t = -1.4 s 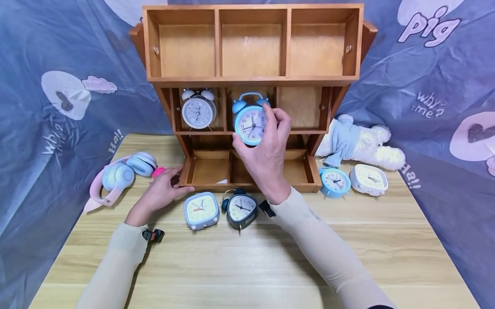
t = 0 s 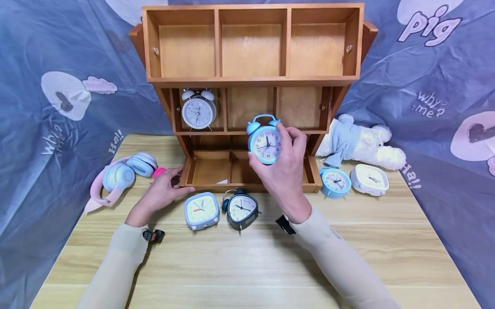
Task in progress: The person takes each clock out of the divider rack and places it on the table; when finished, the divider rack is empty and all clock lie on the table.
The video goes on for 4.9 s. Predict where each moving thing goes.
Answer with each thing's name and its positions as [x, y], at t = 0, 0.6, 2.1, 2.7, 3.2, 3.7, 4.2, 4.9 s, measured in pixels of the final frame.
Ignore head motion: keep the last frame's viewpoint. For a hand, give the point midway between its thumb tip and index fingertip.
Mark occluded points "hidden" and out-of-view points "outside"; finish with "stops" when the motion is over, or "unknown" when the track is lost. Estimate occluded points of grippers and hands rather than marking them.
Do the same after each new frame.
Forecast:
blue twin-bell alarm clock: [266, 144] [270, 156] [276, 189] [278, 200] [278, 208] [278, 211] stops
right hand: [268, 138] [271, 151] [279, 187] [282, 197] [282, 207] [280, 210] stops

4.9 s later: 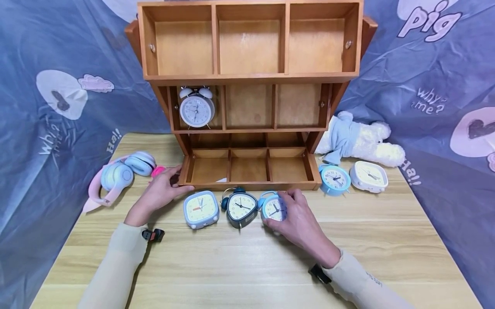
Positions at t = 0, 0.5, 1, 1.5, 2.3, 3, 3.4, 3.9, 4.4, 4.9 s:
blue twin-bell alarm clock: [275, 209] [274, 209] [275, 209] [270, 219] stops
right hand: [278, 208] [279, 206] [279, 202] [277, 199] [247, 184] [227, 155] [212, 135] [199, 114] [193, 108] [193, 105]

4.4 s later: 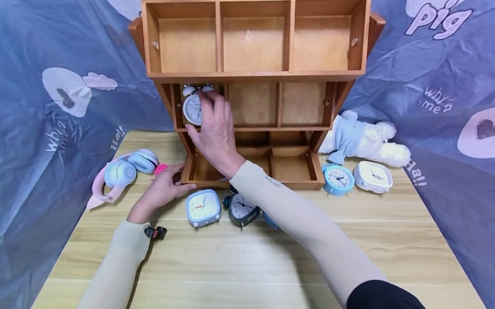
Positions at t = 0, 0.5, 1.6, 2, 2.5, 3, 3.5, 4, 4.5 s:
white twin-bell alarm clock: [199, 108] [199, 108] [199, 108] [197, 108] [196, 108] [195, 108] [194, 111] [195, 114] [196, 119]

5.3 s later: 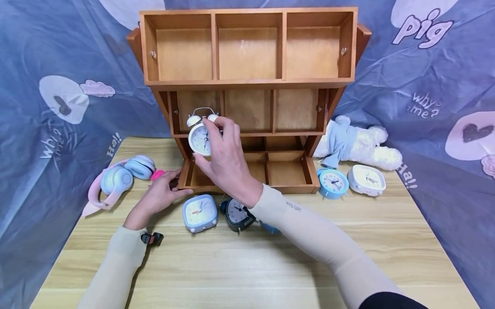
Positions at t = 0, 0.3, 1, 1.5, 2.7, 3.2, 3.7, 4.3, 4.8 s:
white twin-bell alarm clock: [204, 138] [213, 145] [228, 154] [239, 164] [281, 183] [297, 193] [307, 200] [307, 207] [307, 211]
right hand: [202, 137] [211, 143] [227, 154] [240, 164] [285, 183] [300, 193] [311, 200] [312, 208] [310, 211]

